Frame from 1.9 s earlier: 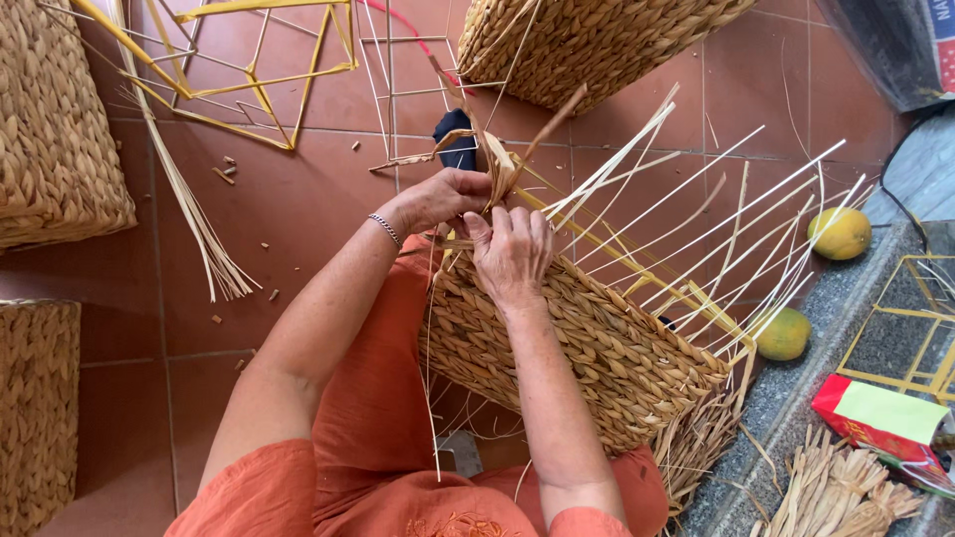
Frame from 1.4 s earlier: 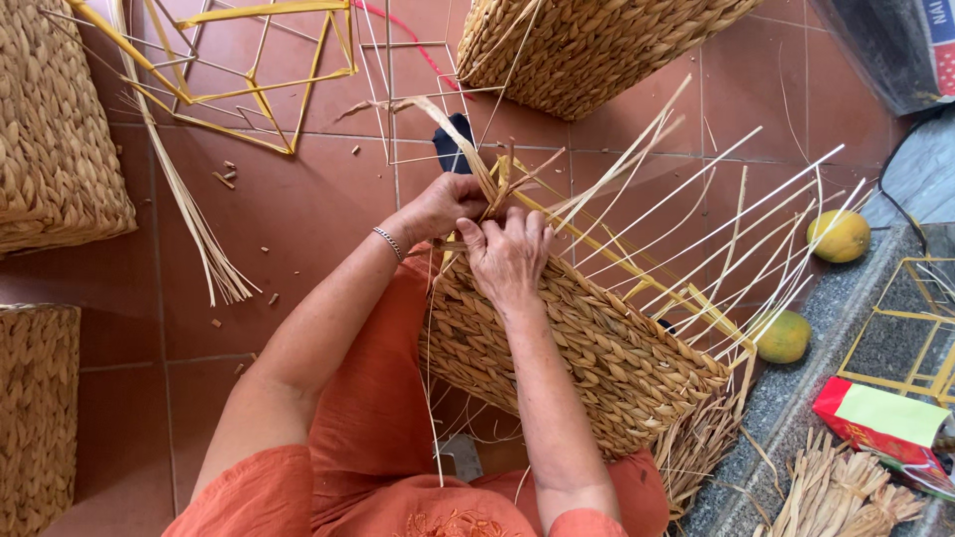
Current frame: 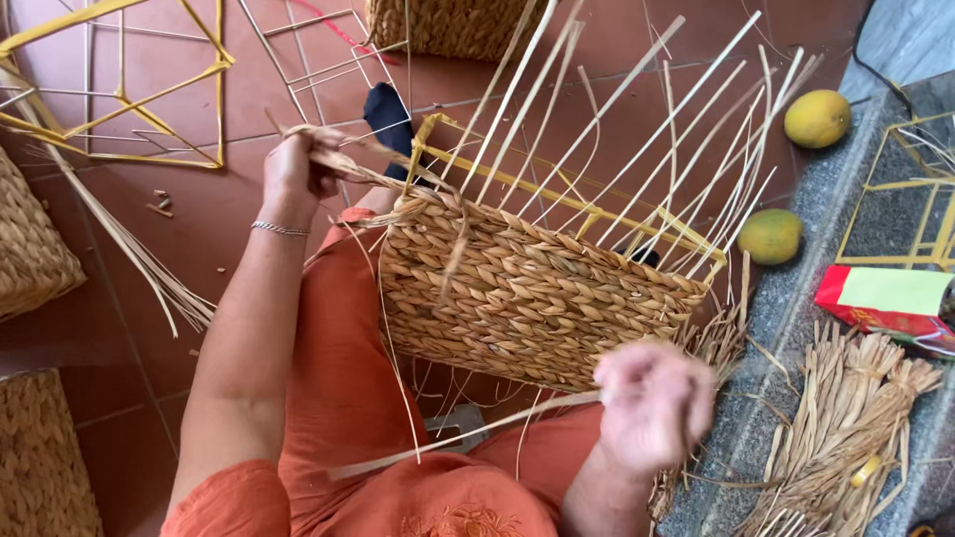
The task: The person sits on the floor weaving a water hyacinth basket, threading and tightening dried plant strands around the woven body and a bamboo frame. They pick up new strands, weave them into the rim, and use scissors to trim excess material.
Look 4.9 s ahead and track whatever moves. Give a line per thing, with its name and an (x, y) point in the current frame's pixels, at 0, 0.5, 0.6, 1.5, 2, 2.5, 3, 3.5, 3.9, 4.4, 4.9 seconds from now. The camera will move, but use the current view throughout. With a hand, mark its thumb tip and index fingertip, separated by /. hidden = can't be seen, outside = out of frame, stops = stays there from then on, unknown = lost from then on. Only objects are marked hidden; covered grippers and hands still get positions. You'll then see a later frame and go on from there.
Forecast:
partly woven basket on yellow frame: (540, 283) (541, 275) (542, 277) (524, 287) (521, 291) (514, 282) (508, 285) (514, 282) (523, 277) (519, 278) (513, 276)
long dried water hyacinth strands: (346, 164) (309, 130) (297, 140) (240, 135) (234, 127) (222, 134) (217, 139) (271, 135) (280, 136) (312, 89) (315, 107)
thin pale bamboo strip: (500, 422) (575, 367) (567, 361) (295, 198) (350, 151) (253, 211) (274, 204) (417, 104) (427, 101) (441, 94) (439, 99)
left hand: (317, 128)/(337, 142) (223, 72)/(240, 99) (194, 68)/(214, 99) (326, 248)/(337, 245) (358, 205)/(374, 196) (285, 233)/(289, 228) (318, 231)/(334, 228) (405, 190)/(405, 180) (411, 196)/(413, 181) (417, 191)/(420, 181) (417, 168)/(415, 158)
right hand: (680, 371)/(657, 373) (598, 299)/(583, 300) (588, 298)/(574, 298) (390, 188)/(383, 180) (394, 225)/(379, 209) (411, 158)/(396, 149) (425, 155)/(426, 143) (421, 152)/(408, 131) (386, 172)/(407, 161) (406, 148)/(411, 135) (423, 162)/(429, 154)

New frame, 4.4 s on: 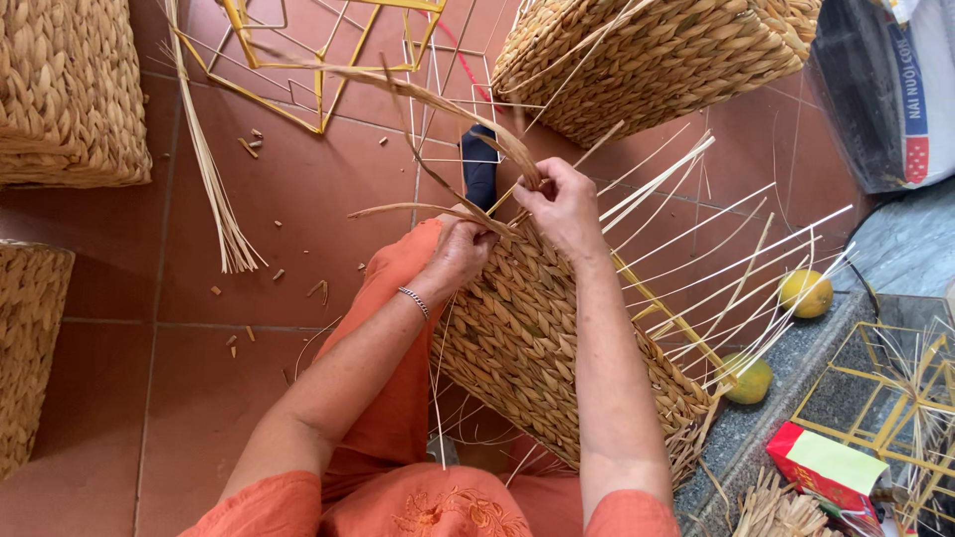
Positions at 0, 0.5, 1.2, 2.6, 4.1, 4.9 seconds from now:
long dried water hyacinth strands: (463, 113) (466, 130) (483, 154) (469, 174) (463, 173) (500, 191)
left hand: (505, 229)/(509, 221) (521, 212)/(521, 203) (526, 204)/(532, 199) (525, 197)/(518, 198) (504, 224)/(509, 214) (545, 216)/(546, 203)
right hand: (516, 192)/(524, 183) (532, 210)/(539, 205) (530, 202)/(533, 172) (547, 225)/(548, 221) (525, 277)/(519, 270) (520, 253)/(530, 233)

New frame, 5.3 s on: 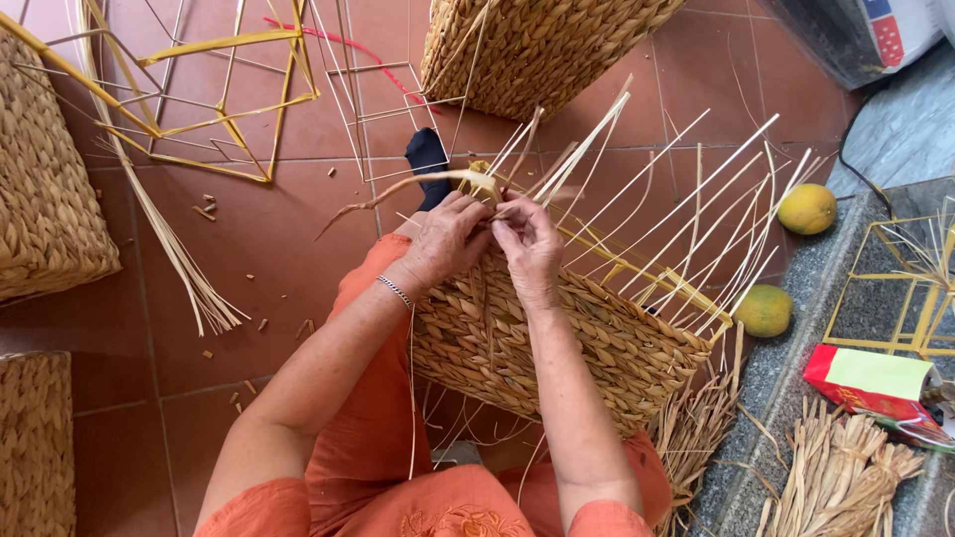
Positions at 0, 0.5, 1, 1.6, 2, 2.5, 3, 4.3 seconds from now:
long dried water hyacinth strands: (440, 176) (477, 163) (498, 189) (540, 292) (544, 267) (562, 287) (549, 289) (525, 297)
left hand: (488, 229)/(491, 212) (488, 225)/(479, 210) (476, 221)/(474, 209) (484, 221)/(483, 211) (469, 229)/(472, 221) (481, 209)/(488, 196) (495, 208)/(502, 198) (488, 231)/(495, 216)
right hand: (492, 223)/(501, 210) (482, 224)/(519, 176) (545, 272)/(563, 251) (553, 360)/(553, 358) (489, 227)/(509, 217) (494, 239)/(500, 241) (472, 280)/(487, 267) (514, 235)/(536, 245)

